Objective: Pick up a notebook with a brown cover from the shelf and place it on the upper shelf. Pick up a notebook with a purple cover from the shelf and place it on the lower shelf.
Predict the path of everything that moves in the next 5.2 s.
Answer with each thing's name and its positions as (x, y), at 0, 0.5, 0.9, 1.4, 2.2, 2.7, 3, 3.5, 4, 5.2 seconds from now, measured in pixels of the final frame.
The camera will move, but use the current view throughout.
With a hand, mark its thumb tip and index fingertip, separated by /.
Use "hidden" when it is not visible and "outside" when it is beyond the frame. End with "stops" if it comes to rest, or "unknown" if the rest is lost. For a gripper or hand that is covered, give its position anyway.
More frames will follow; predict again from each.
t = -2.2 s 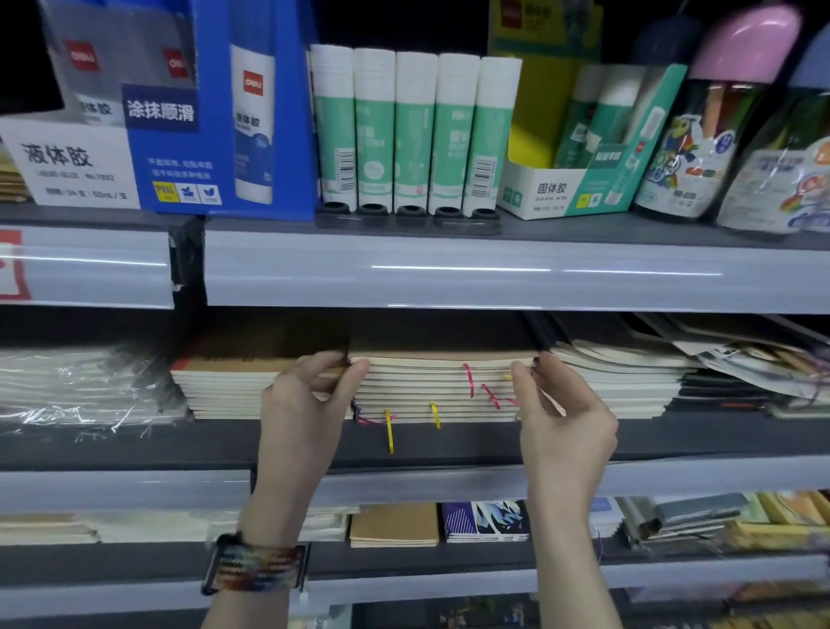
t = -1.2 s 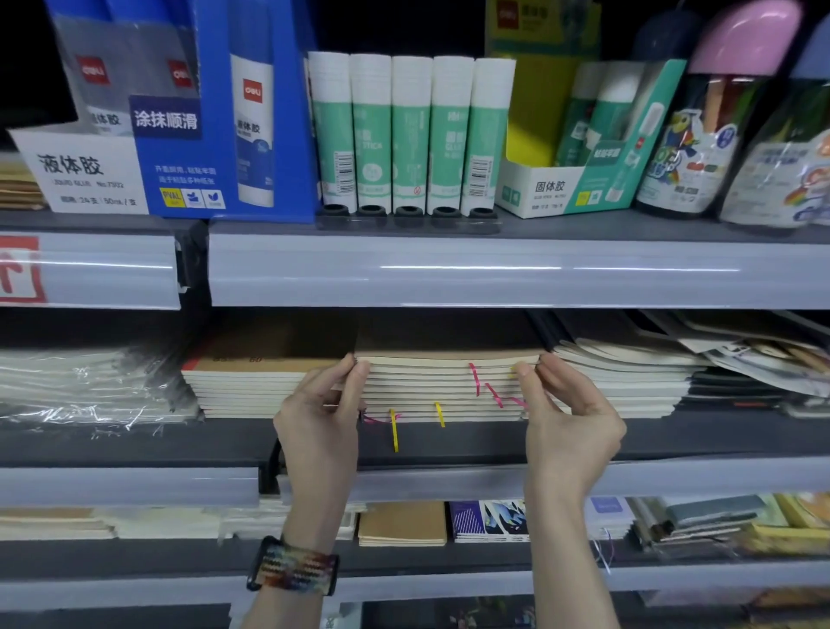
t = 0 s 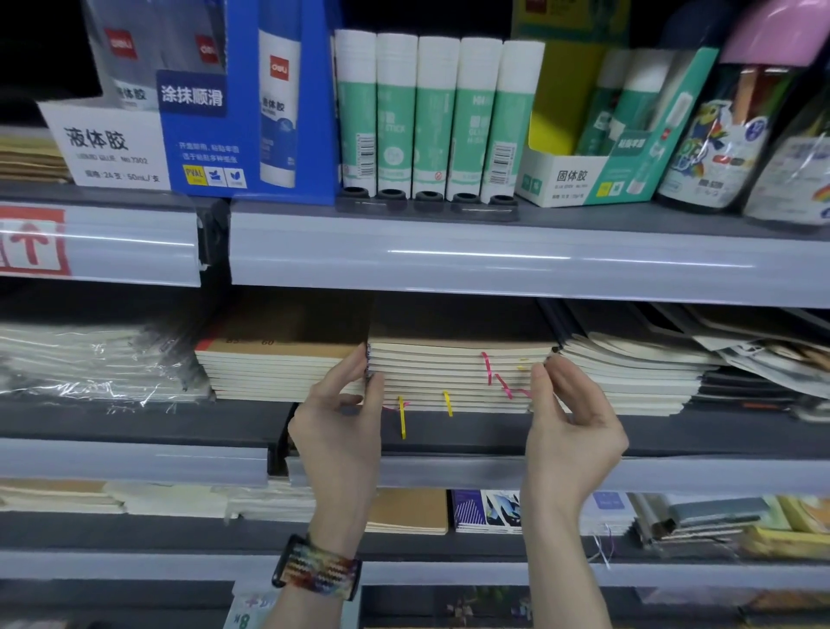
left hand: (382, 375)/(364, 344) (380, 373)/(364, 340) (371, 339)/(365, 330) (347, 338)/(372, 345) (375, 359)/(379, 332) (384, 350)/(385, 329) (435, 342)/(432, 319) (608, 351)/(600, 324) (763, 367)/(766, 344) outside
right hand: (541, 368)/(554, 359) (544, 379)/(564, 354) (545, 376)/(556, 345) (547, 386)/(551, 346) (534, 388)/(547, 352) (552, 386)/(559, 344) (588, 364)/(588, 329) (757, 355)/(760, 328) outside outside

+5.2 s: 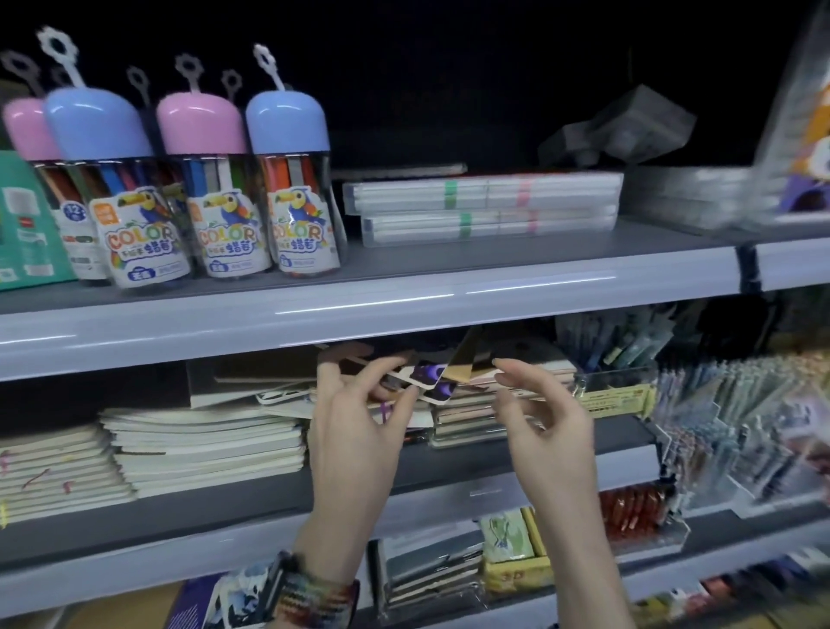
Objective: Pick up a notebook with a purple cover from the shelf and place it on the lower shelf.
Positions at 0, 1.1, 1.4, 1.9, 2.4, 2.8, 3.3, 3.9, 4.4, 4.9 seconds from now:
purple anime-cover notebook: (428, 376) (412, 408) (411, 421) (363, 485) (324, 549) (288, 603) outside outside outside outside
left hand: (414, 385)/(409, 355) (388, 464)/(406, 442) (326, 475)/(369, 433) (297, 505)/(290, 461) (258, 592)/(267, 556) outside/(231, 614) outside outside outside outside
right hand: (502, 391)/(495, 364) (450, 405)/(467, 383) (443, 431)/(457, 394) (409, 499)/(402, 449) (379, 572)/(375, 502) (343, 607)/(345, 530) outside/(257, 576) outside outside outside/(213, 606)

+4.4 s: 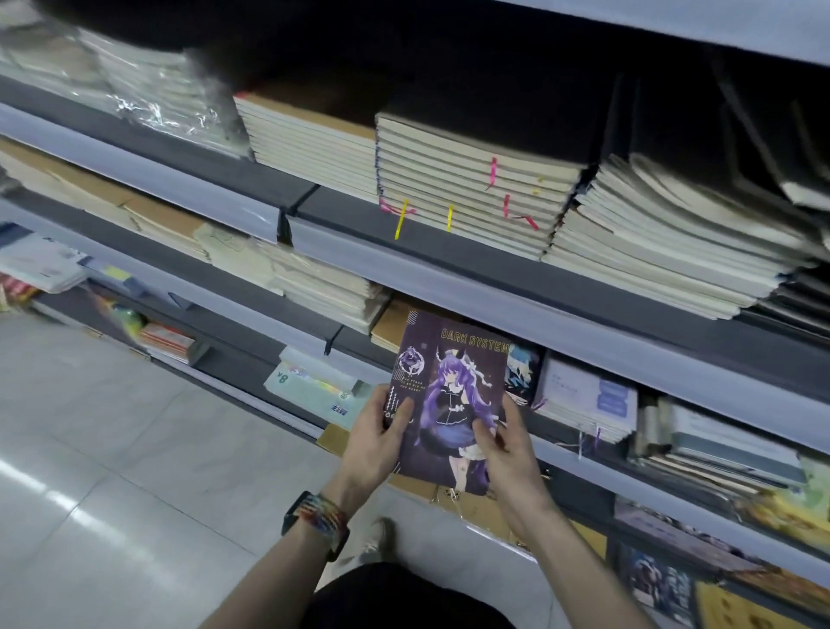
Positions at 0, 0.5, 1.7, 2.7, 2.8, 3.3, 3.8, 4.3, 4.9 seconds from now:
purple anime-cover notebook: (449, 399) (470, 367) (484, 360) (490, 366) stops
left hand: (409, 397)/(408, 390) (441, 348)/(436, 341) (443, 356)/(450, 346) (455, 364)/(455, 346) (454, 366)/(454, 349) (448, 370)/(454, 351) (444, 380)/(454, 366) (448, 387)/(438, 376) (453, 384)/(452, 360)
right hand: (471, 420)/(496, 386) (491, 401)/(514, 371) (504, 388)/(508, 370) (497, 390)/(533, 370) (499, 395)/(537, 372) (503, 412)/(522, 385) (499, 413)/(518, 396) (498, 412)/(520, 397) (508, 417)/(521, 400)

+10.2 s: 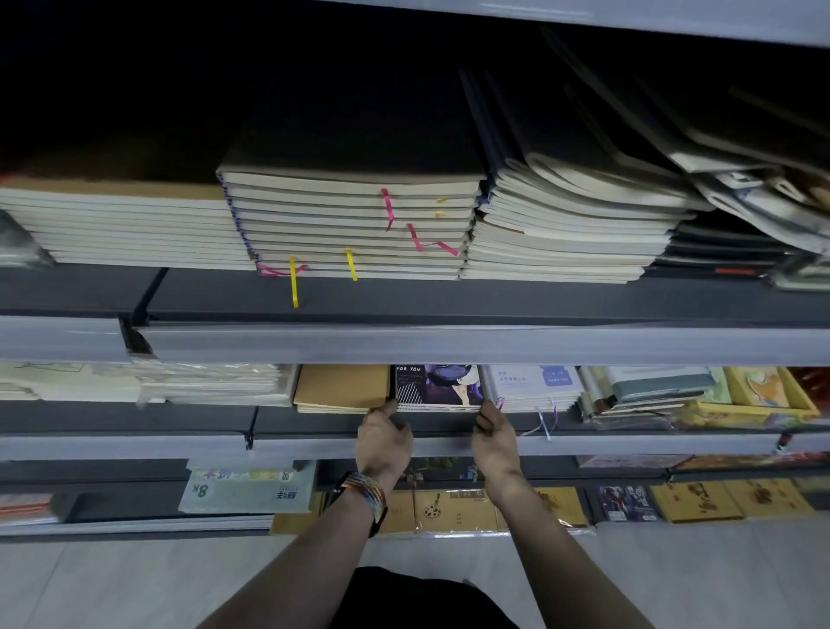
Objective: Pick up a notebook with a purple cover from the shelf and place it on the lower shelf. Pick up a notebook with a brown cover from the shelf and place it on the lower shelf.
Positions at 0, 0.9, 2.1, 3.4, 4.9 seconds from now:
left hand: (400, 421)/(396, 401) (410, 426)/(403, 402) (538, 386)/(518, 370) outside outside
right hand: (477, 435)/(483, 407) (477, 435)/(482, 409) (611, 374)/(590, 373) outside outside

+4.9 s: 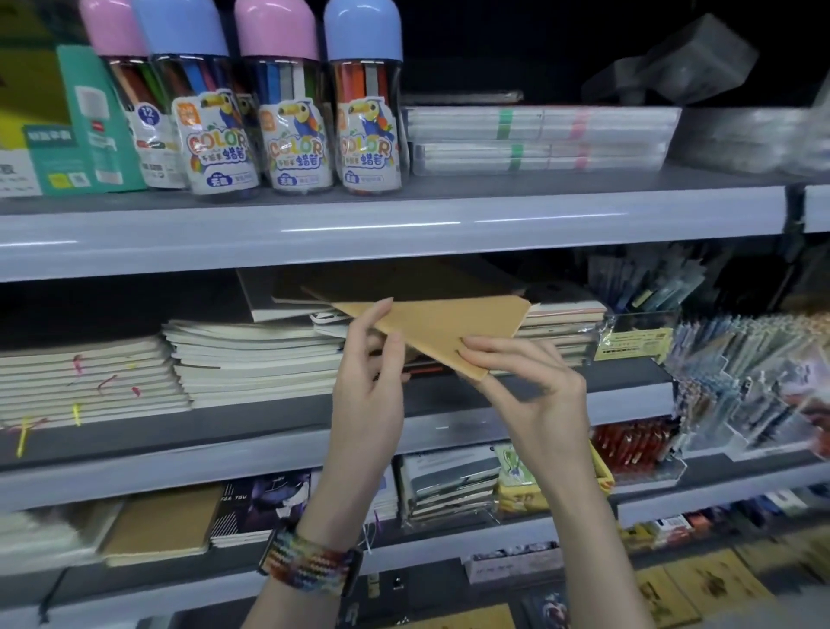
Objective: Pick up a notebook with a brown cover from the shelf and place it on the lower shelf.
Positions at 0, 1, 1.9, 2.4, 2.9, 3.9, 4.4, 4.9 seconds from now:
light brown kraft notebook: (438, 324) (351, 360) (264, 436) (161, 513) (68, 603) (151, 580) (172, 552) (157, 533)
left hand: (397, 329)/(401, 300) (315, 379)/(301, 344) (209, 450)/(198, 438) (95, 528)/(89, 533) outside (99, 587)/(94, 582) (124, 556)/(120, 539) (99, 549)/(105, 541)
right hand: (468, 373)/(464, 351) (431, 375)/(444, 330) (300, 431)/(304, 396) (190, 505)/(195, 466) (92, 587)/(100, 548) (163, 560)/(198, 527) (190, 512)/(214, 503) (134, 561)/(163, 518)

